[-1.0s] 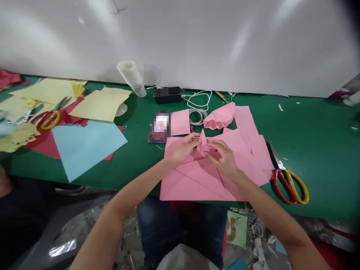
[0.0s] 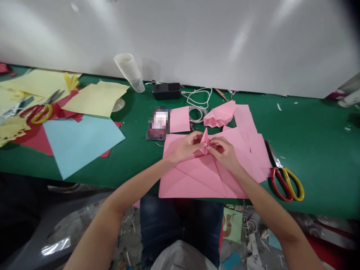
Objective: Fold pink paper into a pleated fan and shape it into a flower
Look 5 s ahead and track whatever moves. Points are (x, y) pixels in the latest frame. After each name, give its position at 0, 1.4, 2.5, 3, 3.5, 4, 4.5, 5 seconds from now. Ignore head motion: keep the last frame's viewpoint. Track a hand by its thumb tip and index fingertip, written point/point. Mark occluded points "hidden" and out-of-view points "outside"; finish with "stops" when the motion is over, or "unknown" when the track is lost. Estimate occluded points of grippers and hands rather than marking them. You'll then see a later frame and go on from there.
small folded pink paper piece: (205, 142) (204, 144) (213, 150) (210, 144) (209, 144) (209, 144) (211, 145) (212, 146)
left hand: (208, 144)/(206, 137) (208, 140)/(204, 138) (212, 150)/(213, 149) (209, 145)/(203, 148) (210, 147)/(211, 146) (207, 150)/(214, 141) (211, 157)/(219, 147) (213, 160)/(223, 147)
right hand: (208, 147)/(209, 145) (207, 146)/(210, 155) (215, 144)/(214, 142) (216, 147)/(210, 143) (214, 148)/(210, 146) (211, 147)/(212, 145) (213, 143)/(216, 143) (213, 142)/(217, 143)

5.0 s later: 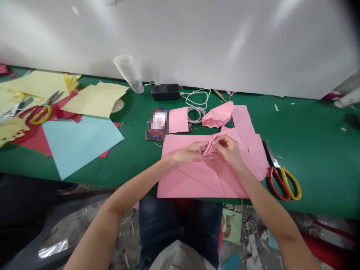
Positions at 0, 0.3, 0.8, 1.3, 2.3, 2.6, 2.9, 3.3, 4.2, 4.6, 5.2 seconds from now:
left hand: (211, 160)/(221, 147) (209, 153)/(208, 144) (205, 145)/(204, 146) (207, 144)/(201, 146) (207, 143)/(200, 142) (206, 143)/(201, 143) (202, 145)/(204, 139) (210, 147)/(207, 148) (208, 150)/(205, 147) (212, 148)/(203, 154) (207, 145)/(204, 148)
right hand: (211, 142)/(215, 143) (214, 140)/(217, 142) (219, 138)/(221, 141) (217, 138)/(221, 142) (213, 140)/(218, 142) (213, 140)/(218, 142) (214, 140)/(219, 142) (210, 144)/(214, 146) (214, 141)/(222, 141) (209, 145)/(218, 139) (216, 141)/(221, 140)

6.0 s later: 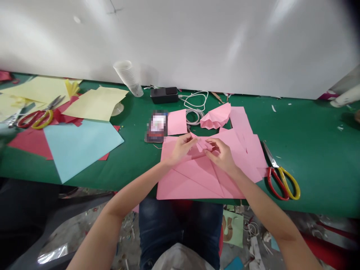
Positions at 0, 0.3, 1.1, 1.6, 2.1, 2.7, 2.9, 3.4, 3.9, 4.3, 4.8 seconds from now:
left hand: (200, 138)/(195, 144) (201, 137)/(198, 143) (203, 150)/(205, 146) (203, 146)/(203, 142) (204, 147)/(203, 144) (199, 140)/(199, 130) (201, 143)/(202, 133) (202, 148)/(206, 142) (201, 144)/(201, 141) (202, 144)/(202, 140) (198, 141)/(202, 140)
right hand: (204, 150)/(206, 142) (204, 151)/(205, 148) (204, 151)/(204, 150) (206, 148)/(207, 149) (204, 147)/(204, 149) (207, 144)/(210, 147) (209, 145)/(213, 146) (209, 147)/(207, 144) (209, 149)/(204, 143) (210, 146)/(203, 142) (210, 148)/(200, 142)

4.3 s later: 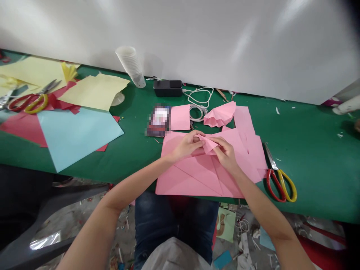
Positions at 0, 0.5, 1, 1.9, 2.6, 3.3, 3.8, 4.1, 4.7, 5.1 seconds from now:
left hand: (205, 141)/(205, 137) (201, 139)/(205, 137) (200, 138)/(204, 140) (201, 137)/(204, 138) (200, 136)/(204, 136) (204, 132)/(205, 140) (206, 138)/(203, 140) (203, 136)/(202, 136) (206, 137)/(204, 137) (208, 143)/(204, 135)

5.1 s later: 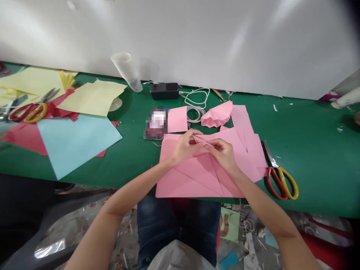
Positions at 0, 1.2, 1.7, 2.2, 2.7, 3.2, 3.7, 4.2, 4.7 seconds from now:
small folded pink paper piece: (201, 141) (205, 143) (212, 141) (212, 144) (208, 143) (207, 147) (210, 147) stops
left hand: (206, 144)/(202, 136) (195, 136)/(200, 126) (205, 143)/(206, 143) (208, 146)/(203, 153) (208, 149)/(201, 152) (207, 150)/(207, 153) (209, 151)/(211, 152) (208, 149)/(211, 149) (208, 148)/(210, 147)
right hand: (206, 146)/(207, 144) (211, 142)/(211, 137) (213, 143)/(217, 133) (209, 145)/(215, 132) (213, 147)/(211, 138) (209, 149)/(205, 149) (207, 146)/(212, 135) (211, 141)/(216, 136) (211, 142)/(215, 135)

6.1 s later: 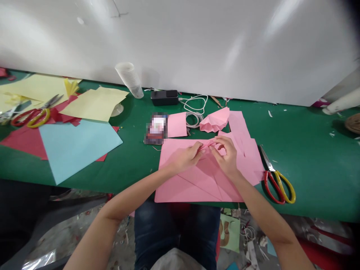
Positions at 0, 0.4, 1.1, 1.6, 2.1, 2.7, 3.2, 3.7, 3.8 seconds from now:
right hand: (211, 147)/(212, 142) (213, 145)/(214, 146) (213, 145)/(219, 146) (211, 145)/(219, 146) (208, 147)/(216, 149) (209, 148)/(216, 149) (208, 149)/(214, 140) (206, 149)/(209, 149) (206, 149)/(209, 150)

